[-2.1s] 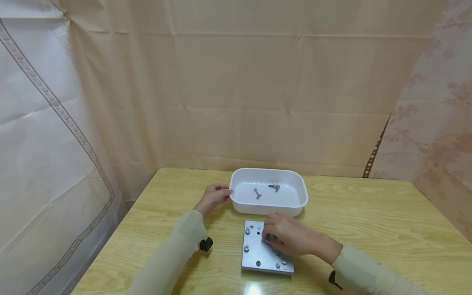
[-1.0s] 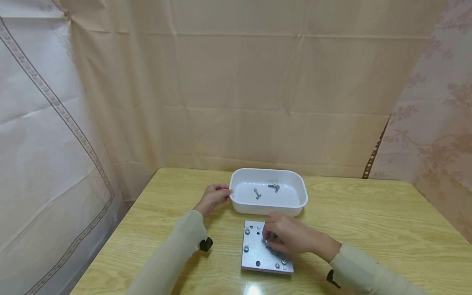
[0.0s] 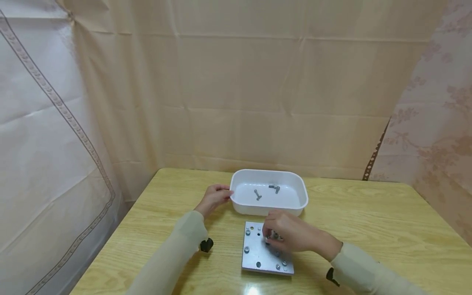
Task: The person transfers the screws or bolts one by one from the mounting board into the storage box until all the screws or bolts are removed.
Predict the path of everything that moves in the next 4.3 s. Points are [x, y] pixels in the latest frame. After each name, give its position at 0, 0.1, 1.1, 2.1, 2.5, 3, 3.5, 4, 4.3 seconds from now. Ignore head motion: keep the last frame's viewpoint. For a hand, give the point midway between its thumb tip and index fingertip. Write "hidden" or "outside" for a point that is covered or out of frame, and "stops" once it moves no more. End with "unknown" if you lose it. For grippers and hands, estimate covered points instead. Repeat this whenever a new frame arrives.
steel socket-head bolt: [267, 239] [267, 238] [267, 226] [268, 206] [268, 199] [267, 193] [266, 185] [266, 181] [264, 190]
right hand: [266, 239] [266, 239] [266, 224] [268, 205] [267, 198] [267, 193] [265, 185] [266, 179] [267, 177]

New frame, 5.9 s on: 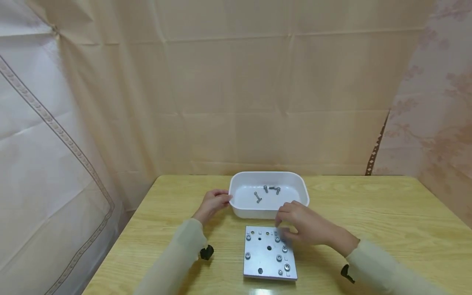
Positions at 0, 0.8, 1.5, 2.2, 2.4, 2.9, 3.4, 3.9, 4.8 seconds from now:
steel socket-head bolt: [285, 248] [285, 246] [285, 245] [285, 246] [285, 245] [285, 245] [284, 244] [283, 238] [275, 215]
right hand: [279, 230] [283, 244] [283, 247] [283, 247] [283, 247] [283, 246] [284, 244] [282, 237] [275, 215]

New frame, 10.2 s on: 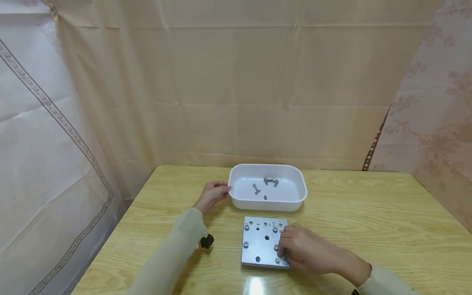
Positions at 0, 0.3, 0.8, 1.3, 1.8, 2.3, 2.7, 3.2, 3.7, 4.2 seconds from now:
long steel socket-head bolt: [284, 256] [284, 255] [284, 254] [283, 255] [283, 254] [283, 253] [284, 250] [281, 230] [277, 217] [273, 202]
right hand: [284, 257] [284, 257] [285, 256] [284, 254] [284, 251] [284, 250] [285, 245] [282, 226] [278, 214] [274, 201]

